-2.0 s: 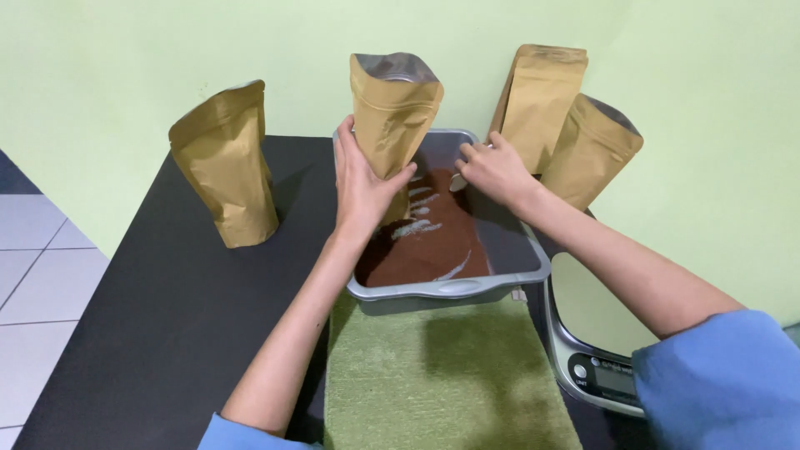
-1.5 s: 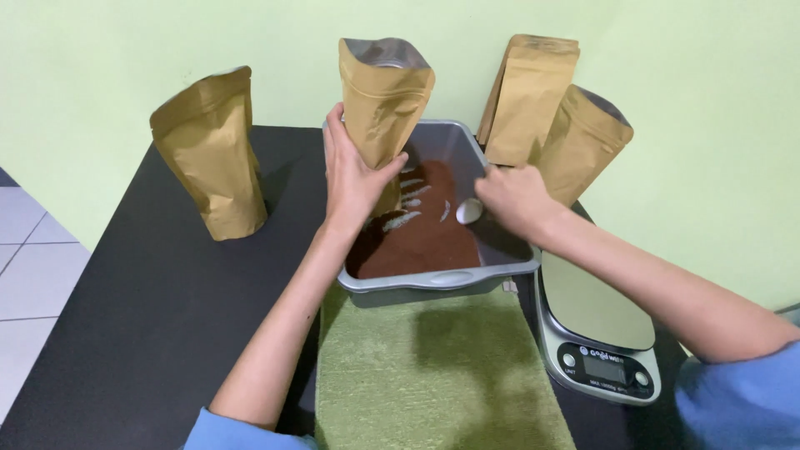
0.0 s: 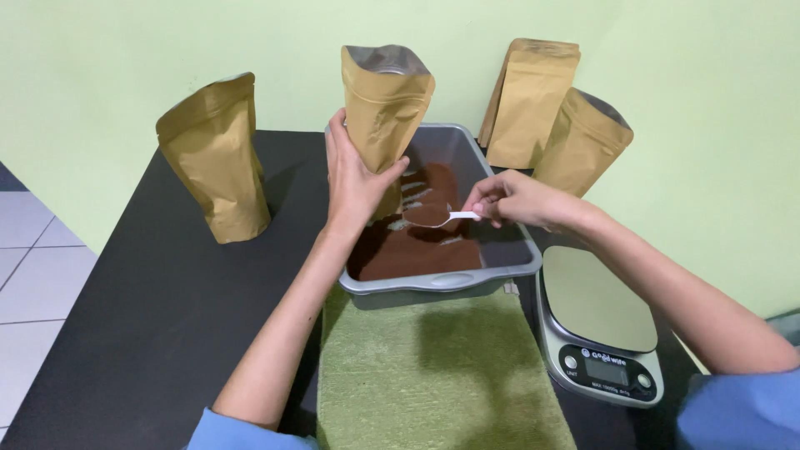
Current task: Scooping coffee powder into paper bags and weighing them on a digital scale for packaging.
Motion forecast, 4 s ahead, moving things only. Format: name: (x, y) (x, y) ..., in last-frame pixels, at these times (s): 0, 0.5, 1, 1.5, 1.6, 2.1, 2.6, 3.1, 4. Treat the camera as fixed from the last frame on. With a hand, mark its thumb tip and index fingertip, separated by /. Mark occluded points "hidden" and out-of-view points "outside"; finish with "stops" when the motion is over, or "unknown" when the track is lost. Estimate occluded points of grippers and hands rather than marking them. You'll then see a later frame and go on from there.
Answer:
open kraft paper pouch: (384, 120) (405, 134) (415, 142) (395, 132) (387, 129) (362, 98) (342, 95) (357, 99) (402, 138)
white plastic spoon: (452, 215) (531, 106) (459, 100) (511, 119) (498, 167) (423, 218) (397, 199) (396, 246) (511, 146)
left hand: (408, 161)/(345, 107) (413, 177)/(373, 121) (418, 185)/(387, 121) (413, 165)/(359, 116) (413, 165)/(355, 114) (399, 136)/(325, 89) (387, 124)/(300, 82) (397, 137)/(322, 88) (416, 180)/(369, 118)
right hand: (474, 211)/(468, 217) (562, 106)/(554, 119) (487, 95)/(477, 94) (542, 116)/(536, 118) (525, 163)/(516, 161) (443, 217)/(437, 212) (403, 197)/(402, 194) (402, 241)/(403, 245) (542, 144)/(535, 152)

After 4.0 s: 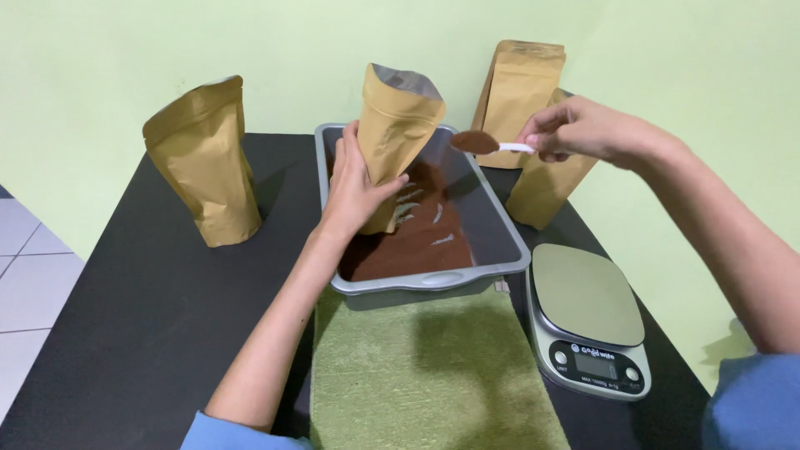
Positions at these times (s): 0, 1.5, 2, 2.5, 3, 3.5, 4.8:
open kraft paper pouch: (395, 140) (367, 112) (366, 111) (368, 113) (399, 136) (408, 145) (362, 107)
white plastic spoon: (502, 146) (452, 220) (391, 252) (437, 216) (518, 108) (443, 88) (393, 250)
left hand: (409, 181)/(362, 120) (395, 150)/(333, 98) (396, 149)/(331, 100) (396, 153)/(333, 101) (408, 176)/(368, 120) (419, 184)/(381, 122) (394, 145)/(328, 98)
right hand: (532, 144)/(526, 152) (468, 230)/(466, 219) (400, 249)/(400, 252) (461, 215)/(454, 220) (555, 111)/(542, 117) (476, 83)/(468, 81) (402, 245)/(401, 248)

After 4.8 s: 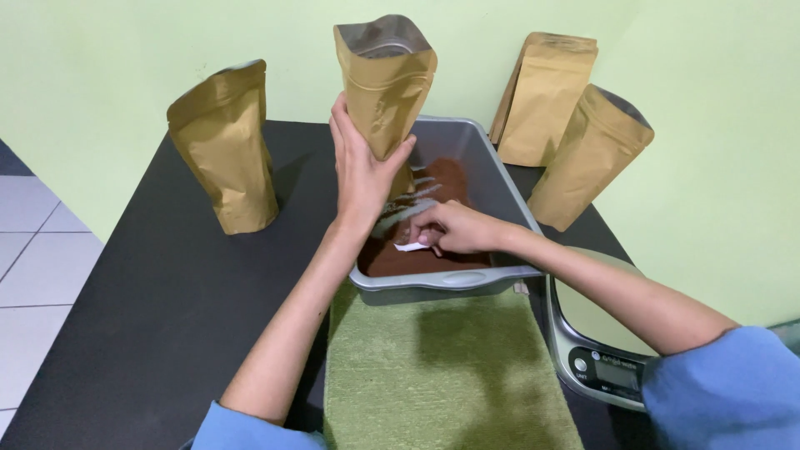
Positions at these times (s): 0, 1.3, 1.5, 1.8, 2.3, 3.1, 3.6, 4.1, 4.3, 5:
open kraft paper pouch: (385, 98) (436, 144) (437, 144) (415, 126) (390, 101) (395, 109) (416, 134) (433, 143) (435, 143) (402, 93)
white plastic spoon: (409, 246) (519, 97) (475, 104) (511, 86) (429, 230) (439, 252) (519, 160) (505, 98) (475, 103) (515, 258)
left hand: (417, 139)/(350, 87) (438, 188)/(412, 122) (438, 188)/(415, 126) (427, 164)/(385, 109) (413, 140)/(355, 89) (419, 150)/(359, 95) (427, 176)/(385, 115) (435, 187)/(410, 121) (437, 186)/(411, 125) (427, 132)/(377, 81)
right hand: (418, 242)/(416, 245) (549, 93)/(536, 106) (507, 95)/(485, 96) (550, 96)/(541, 89) (445, 232)/(445, 230) (449, 248)/(440, 256) (548, 156)/(533, 168) (524, 90)/(516, 107) (489, 101)/(488, 96) (519, 255)/(542, 259)

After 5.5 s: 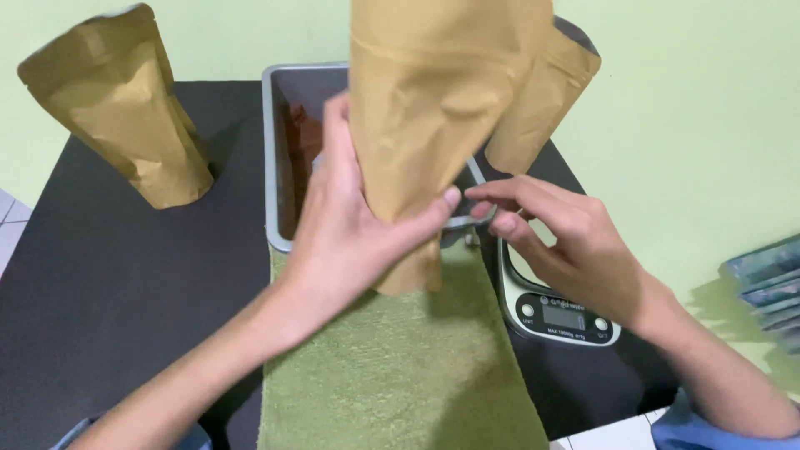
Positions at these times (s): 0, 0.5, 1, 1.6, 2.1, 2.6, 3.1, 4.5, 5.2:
open kraft paper pouch: (428, 125) (458, 261) (474, 276) (638, 166) stops
white plastic spoon: (476, 206) (496, 199) stops
left hand: (460, 205)/(383, 96) (446, 352)/(408, 251) (424, 345)/(426, 263) (433, 322)/(435, 310) (387, 298)/(378, 277) (373, 299)/(331, 304) (360, 288)/(327, 304) stops
right hand: (495, 225)/(473, 196) (482, 296)/(484, 291) (502, 315)/(487, 303) (640, 213)/(634, 235) (436, 339)/(449, 315) (402, 355)/(424, 335) (411, 337)/(399, 333) (396, 354)/(414, 350) (396, 353)/(412, 343)

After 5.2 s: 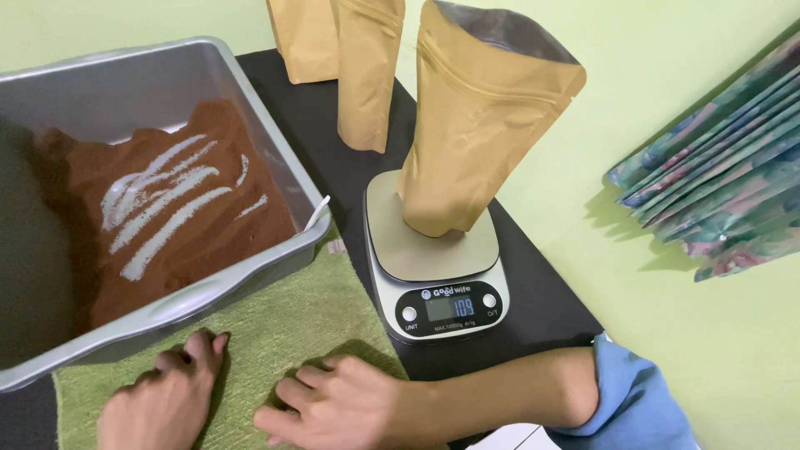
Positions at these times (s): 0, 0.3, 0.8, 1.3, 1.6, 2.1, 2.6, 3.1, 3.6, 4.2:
open kraft paper pouch: (478, 120) (478, 120) (478, 120) (478, 120) (478, 120) (480, 121) (489, 53) outside outside outside
white plastic spoon: (315, 214) (315, 214) (315, 214) (315, 214) (315, 214) (315, 214) (315, 214) (298, 233) (282, 251) (201, 130)
left hand: (227, 343)/(187, 377) (227, 343)/(187, 374) (229, 343)/(191, 375) (233, 350)/(196, 365) (162, 410)/(210, 333) (268, 410)/(260, 358) (111, 264)/(119, 309) (96, 163)/outside outside outside
right hand: (260, 434)/(282, 410) (264, 433)/(278, 411) (269, 438)/(250, 396) (384, 387)/(374, 351) (547, 214)/(541, 217) (485, 206)/(486, 168) (517, 122)/(529, 153) (181, 173)/(145, 132) (300, 235)/(303, 234) (240, 117)/(214, 108)

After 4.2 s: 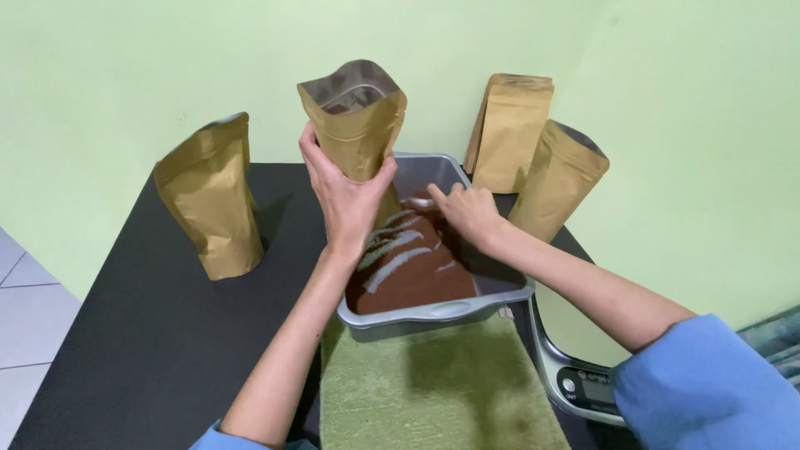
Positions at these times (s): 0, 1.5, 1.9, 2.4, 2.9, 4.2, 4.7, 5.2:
open kraft paper pouch: (359, 138) (384, 148) (393, 165) (393, 175) (404, 180) (387, 166) (392, 168) (394, 176)
white plastic spoon: (431, 202) (399, 277) (413, 284) (475, 223) (504, 119) (444, 290) (407, 290) (484, 212)
left hand: (391, 159)/(318, 116) (407, 169)/(344, 120) (417, 184)/(356, 125) (416, 190)/(365, 134) (421, 198)/(382, 144) (413, 184)/(352, 127) (412, 187)/(355, 130) (413, 192)/(363, 133)
right hand: (454, 201)/(438, 192) (398, 277)/(389, 284) (409, 289)/(400, 289) (493, 218)/(480, 218) (523, 120)/(512, 121) (455, 279)/(446, 283) (413, 290)/(407, 290) (498, 209)/(488, 210)

